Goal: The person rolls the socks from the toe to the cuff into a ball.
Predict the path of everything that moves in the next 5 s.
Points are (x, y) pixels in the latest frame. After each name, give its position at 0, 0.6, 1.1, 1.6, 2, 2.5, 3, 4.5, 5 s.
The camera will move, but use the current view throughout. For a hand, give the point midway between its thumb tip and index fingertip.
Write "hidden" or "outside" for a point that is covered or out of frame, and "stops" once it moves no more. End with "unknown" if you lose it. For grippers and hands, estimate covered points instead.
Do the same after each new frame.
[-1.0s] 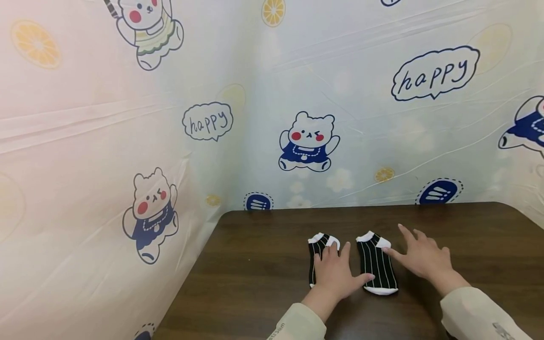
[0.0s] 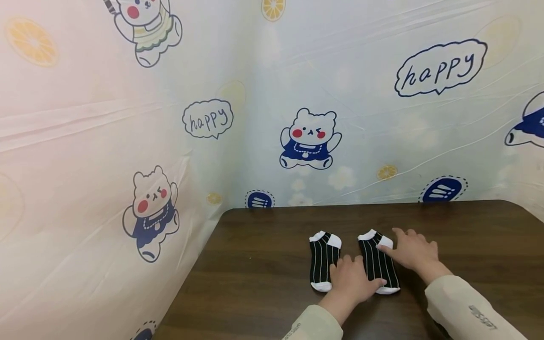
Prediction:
black striped ankle sock: (378, 262) (378, 262) (379, 261) (379, 262) (381, 263) (381, 263) (382, 261) (373, 246) (363, 246)
left hand: (366, 270) (365, 279) (361, 283) (360, 286) (361, 286) (361, 286) (363, 286) (352, 273) (343, 274)
right hand: (379, 240) (383, 245) (382, 248) (383, 250) (385, 250) (385, 249) (386, 245) (377, 228) (366, 228)

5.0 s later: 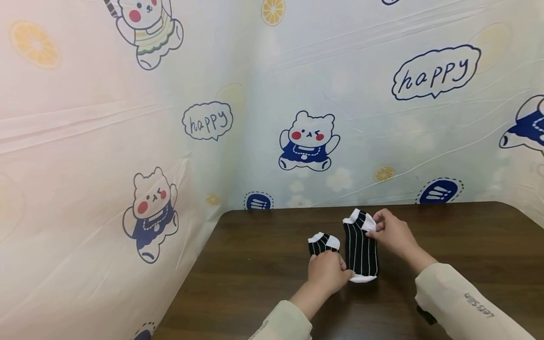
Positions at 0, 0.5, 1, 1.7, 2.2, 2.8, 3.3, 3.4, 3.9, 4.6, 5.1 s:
black striped ankle sock: (361, 246) (351, 247) (341, 248) (330, 250) (324, 252) (325, 256) stops
left hand: (341, 274) (331, 276) (322, 277) (311, 277) (303, 278) (302, 280) (302, 282) (302, 282) (302, 283) (301, 283) (299, 274)
right hand: (364, 229) (354, 230) (344, 230) (333, 232) (325, 234) (324, 238) (324, 241) (324, 242) (327, 245) (330, 242) (332, 234)

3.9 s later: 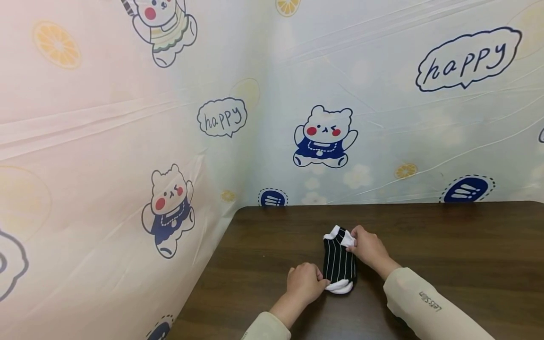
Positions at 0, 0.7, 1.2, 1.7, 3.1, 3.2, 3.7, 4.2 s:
black striped ankle sock: (339, 263) (339, 263) (339, 263) (339, 263) (339, 263) (339, 263) (343, 276) (344, 277)
left hand: (317, 283) (316, 283) (314, 274) (317, 280) (324, 293) stops
right hand: (343, 244) (347, 242) (349, 233) (347, 244) (342, 272) (342, 274) (343, 284) (342, 286)

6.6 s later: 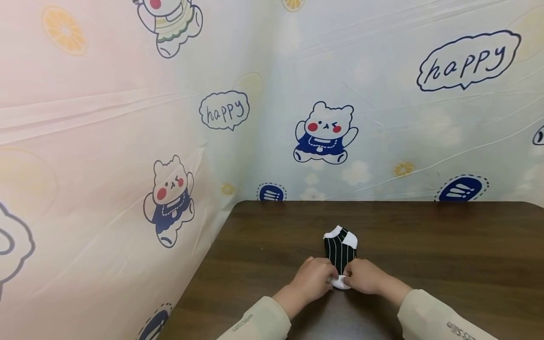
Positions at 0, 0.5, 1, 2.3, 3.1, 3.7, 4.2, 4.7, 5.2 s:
left hand: (327, 283) (326, 280) (328, 280) (330, 273) (329, 277) (331, 274) (331, 274) (330, 274) (331, 268)
right hand: (339, 283) (339, 279) (340, 278) (342, 278) (344, 278) (343, 267) (341, 273) stops

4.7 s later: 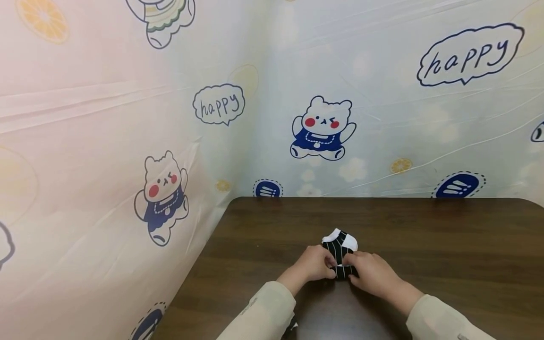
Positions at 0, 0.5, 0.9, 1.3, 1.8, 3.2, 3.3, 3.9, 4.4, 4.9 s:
right hand: (341, 273) (341, 274) (343, 274) (343, 274) (343, 269) (344, 271) (344, 271) (344, 270) (344, 271) (344, 262)

